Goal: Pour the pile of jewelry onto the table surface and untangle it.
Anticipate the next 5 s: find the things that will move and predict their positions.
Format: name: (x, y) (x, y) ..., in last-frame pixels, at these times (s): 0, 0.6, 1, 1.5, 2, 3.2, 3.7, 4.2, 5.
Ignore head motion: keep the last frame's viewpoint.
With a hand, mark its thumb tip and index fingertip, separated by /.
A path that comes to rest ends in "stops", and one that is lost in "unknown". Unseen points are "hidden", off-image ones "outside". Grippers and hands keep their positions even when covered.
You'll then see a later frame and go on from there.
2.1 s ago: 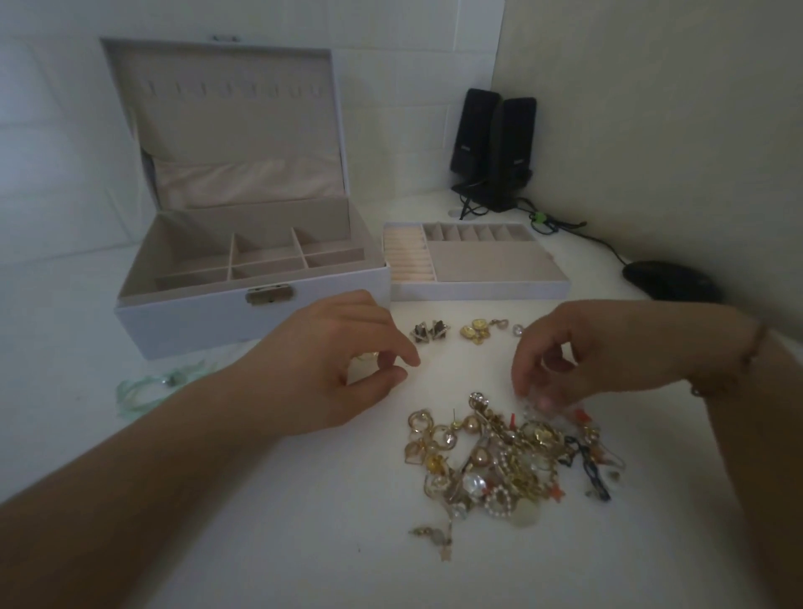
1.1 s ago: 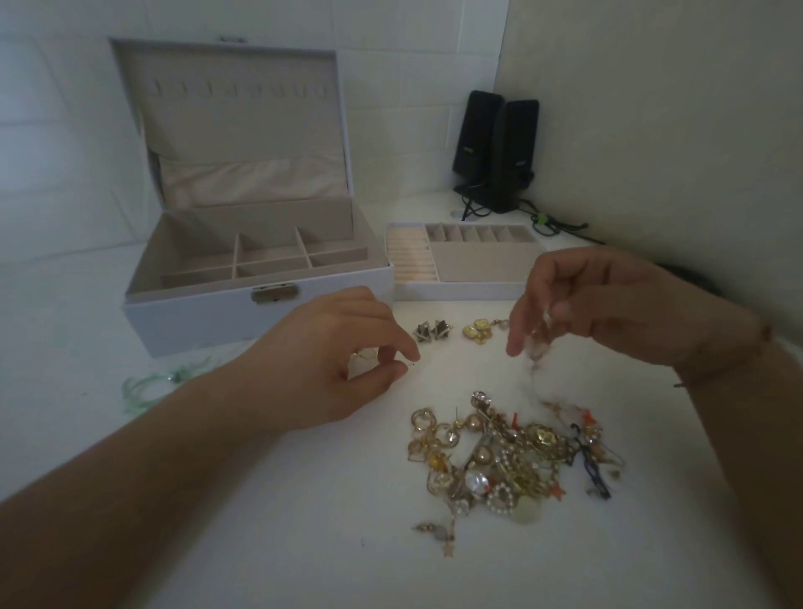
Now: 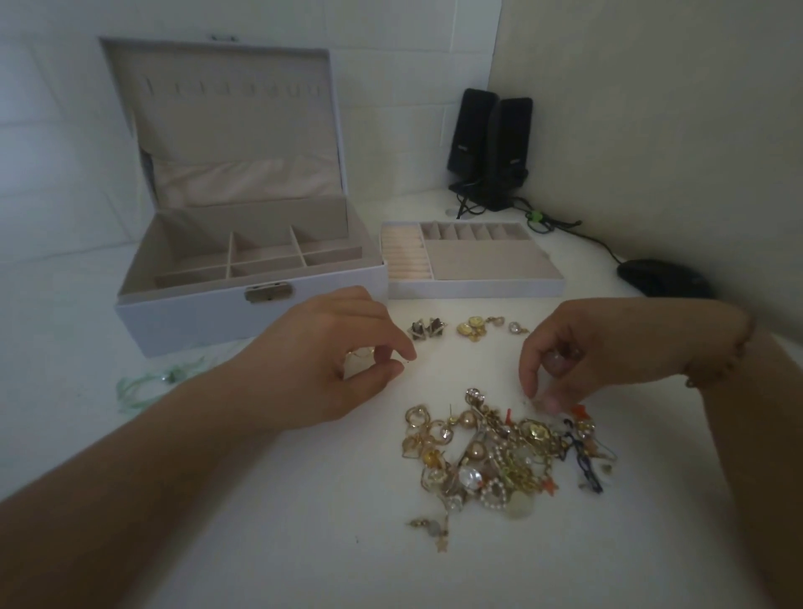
pale pink drop earring: (556, 362) (603, 269) hidden hidden hidden (555, 314) stops
pale pink drop earring: (550, 404) (595, 246) hidden hidden hidden hidden hidden hidden (586, 324)
orange star dangle earring: (580, 413) (580, 413) (580, 413) (580, 413) (580, 413) (580, 413) (576, 411) (596, 384) hidden
left hand: (402, 358)/(415, 352) (399, 358)/(413, 351) (402, 360)/(416, 352) (400, 356)/(413, 350) (399, 358)/(413, 352) (405, 360)/(411, 361) (407, 367)/(413, 366) (424, 394)/(435, 388) (462, 455)/(475, 419)
right hand: (539, 409)/(528, 400) (598, 230)/(594, 242) (518, 278)/(534, 301) (537, 314)/(517, 289) (509, 335)/(498, 328) (573, 421)/(561, 404) (568, 413)/(558, 402) (600, 360)/(580, 354) (542, 404)/(525, 432)

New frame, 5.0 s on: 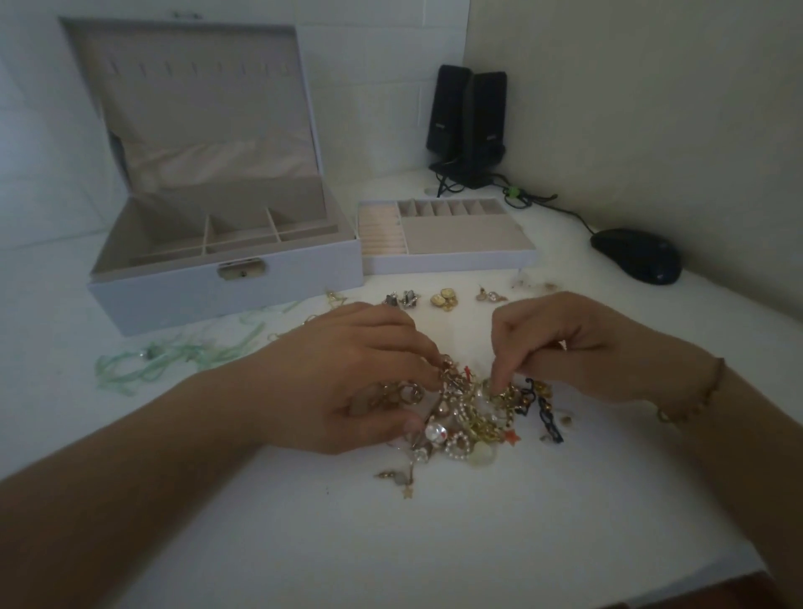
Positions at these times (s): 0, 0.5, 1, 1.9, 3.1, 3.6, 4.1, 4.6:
orange star dangle earring: (511, 437) (511, 437) (503, 407) (506, 359) (596, 279) (587, 289) hidden hidden
gold ball earring: hidden hidden hidden hidden hidden (408, 393) (407, 390) (387, 375)
pearl heart earring: (458, 446) (441, 441) stops
left hand: (427, 413)/(443, 381) (435, 459)/(442, 411) (430, 452)/(432, 416) (428, 426)/(425, 400) (415, 396)/(417, 377) (408, 375)/(411, 366) (403, 367)/(406, 359) (393, 399)/(415, 364)
right hand: (504, 363)/(487, 389) (518, 346)/(499, 373) (494, 417)/(494, 406) (514, 309)/(521, 337) (604, 250)/(592, 245) (596, 284)/(581, 269) (591, 282)/(576, 283) (534, 264)/(529, 263)

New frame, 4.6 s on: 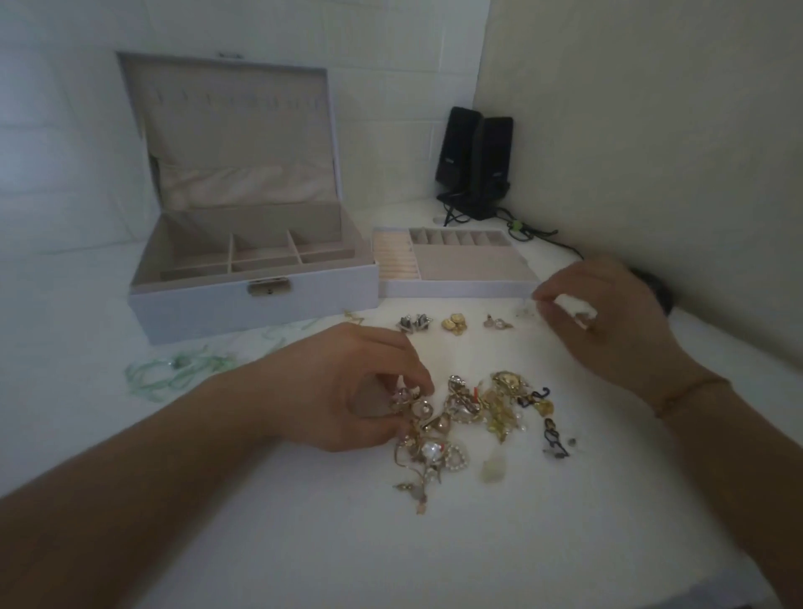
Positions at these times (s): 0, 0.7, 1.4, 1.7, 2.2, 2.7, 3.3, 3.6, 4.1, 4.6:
gold ball earring: (404, 393) hidden hidden hidden (168, 359) (166, 371) (164, 386) (163, 394) (160, 411) hidden
gold ball earring: (423, 409) (423, 409) (431, 421) (428, 399) (406, 403) (399, 391) (284, 412) (197, 399) (182, 405) (182, 405)
left hand: (411, 416)/(431, 383) (416, 336)/(411, 314) (341, 366)/(347, 352) (205, 369)/(230, 385) (210, 361)/(202, 335) (218, 366)/(236, 358) (174, 390)/(225, 377) (189, 407)/(200, 372) (184, 424)/(196, 372) (223, 415)/(243, 380)
right hand: (542, 296)/(536, 295) (401, 349)/(391, 337) (432, 443)/(411, 426) (431, 416)/(419, 411) (418, 424)/(399, 403) (412, 403)/(388, 381) (303, 413)/(298, 399) (217, 402)/(212, 381) (234, 367)/(248, 335) (390, 321)/(391, 304)

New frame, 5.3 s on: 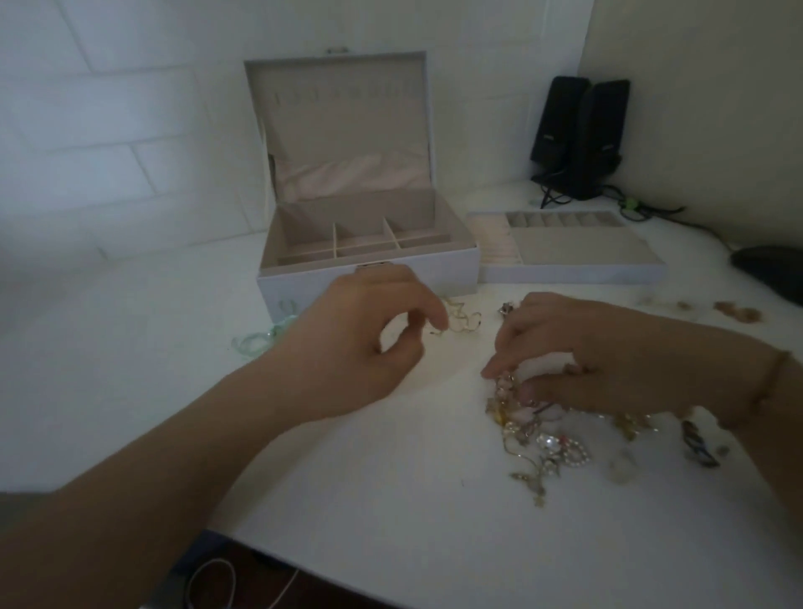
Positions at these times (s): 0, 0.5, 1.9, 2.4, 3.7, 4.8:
round gold hoop earring: (506, 382) (502, 373) (425, 372) (425, 373) hidden hidden
round gold hoop earring: (526, 398) (526, 398) (471, 352) (433, 368) hidden hidden
square gold wire earring: hidden (494, 401) (494, 401) (494, 401) (502, 395) (534, 347)
left hand: (417, 329)/(443, 326) (475, 376)/(477, 369) (441, 375)/(450, 319) (421, 368)/(440, 298) (434, 355)/(442, 355) (536, 343)/(531, 346)
right hand: (508, 390)/(474, 375) (496, 374)/(491, 376) (473, 354)/(468, 348) (432, 359)/(423, 359) (500, 398)/(483, 390) (534, 356)/(530, 308)

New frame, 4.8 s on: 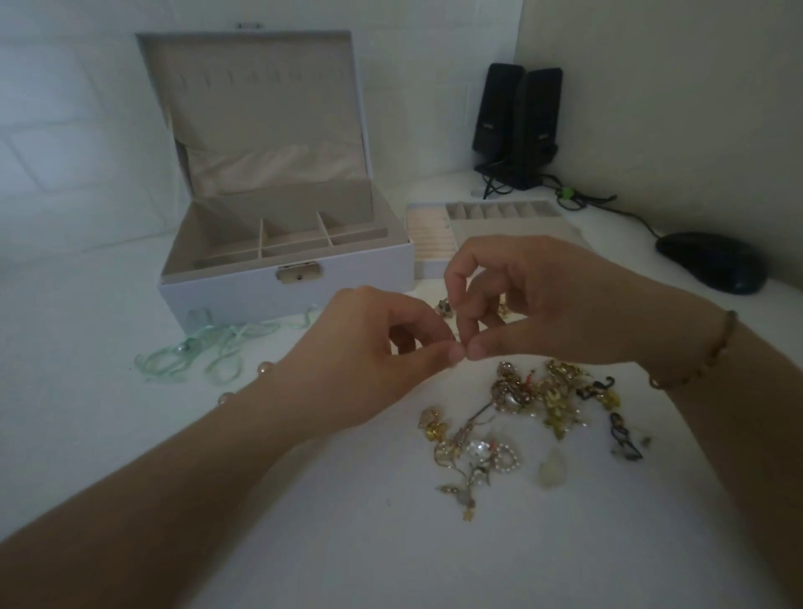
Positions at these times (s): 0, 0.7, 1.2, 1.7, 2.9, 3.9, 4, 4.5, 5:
square gold wire earring: (462, 349) (454, 336) (447, 338) (449, 330) (428, 306) (431, 307) stops
square gold wire earring: (430, 418) (430, 418) (430, 418) (430, 418) (469, 418) (470, 410) stops
gold horn-shaped earring: hidden hidden hidden hidden hidden (531, 372) (530, 372) (532, 355) hidden
gold flower pearl earring: hidden (562, 399) (584, 422) stops
left hand: (464, 344)/(459, 348) (456, 337)/(457, 345) (448, 331)/(447, 344) (455, 329)/(447, 342) (430, 303)/(429, 316) (431, 303)/(430, 318) (431, 303)/(430, 318) (433, 303)/(432, 320) (437, 306)/(437, 325)
right hand: (461, 359)/(453, 308) (564, 396)/(550, 370) (556, 367)/(544, 355) (553, 373)/(542, 368) (477, 432)/(453, 417) (528, 359)/(520, 365) (527, 357)/(514, 360) (531, 349)/(523, 352) (519, 439)/(471, 399)

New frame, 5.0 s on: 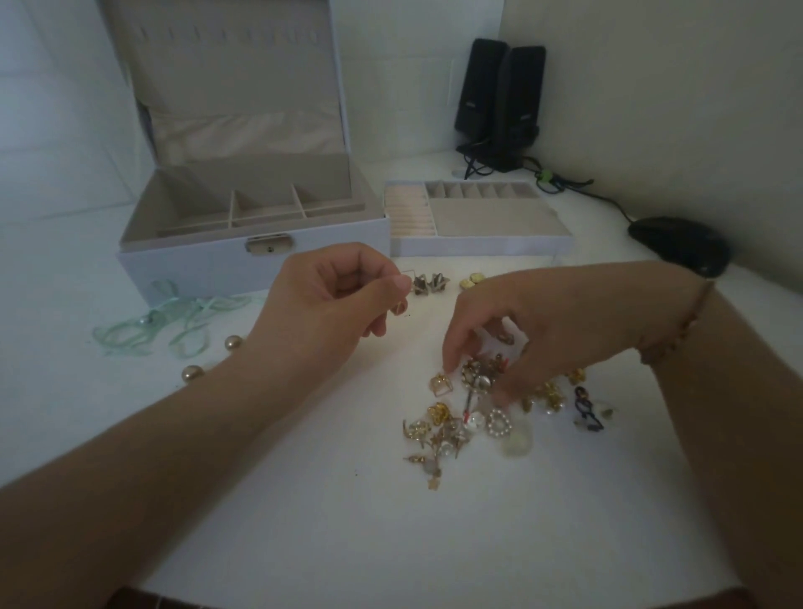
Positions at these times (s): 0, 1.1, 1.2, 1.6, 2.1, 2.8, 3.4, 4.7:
square gold wire earring: (405, 284) (408, 291) (409, 293) (425, 312) (434, 323) (420, 304) (422, 307) (428, 316)
left hand: (408, 277)/(408, 297) (409, 282)/(408, 301) (417, 287)/(408, 305) (425, 305)/(414, 316) (439, 317)/(426, 327) (417, 297)/(411, 303) (419, 302)/(410, 310) (424, 311)/(415, 319)
right hand: (486, 410)/(441, 372) (532, 318)/(528, 326) (527, 320)/(524, 320) (568, 374)/(526, 355) (566, 325)/(549, 321) (447, 459)/(423, 432) (508, 440)/(490, 426) (528, 422)/(511, 406)

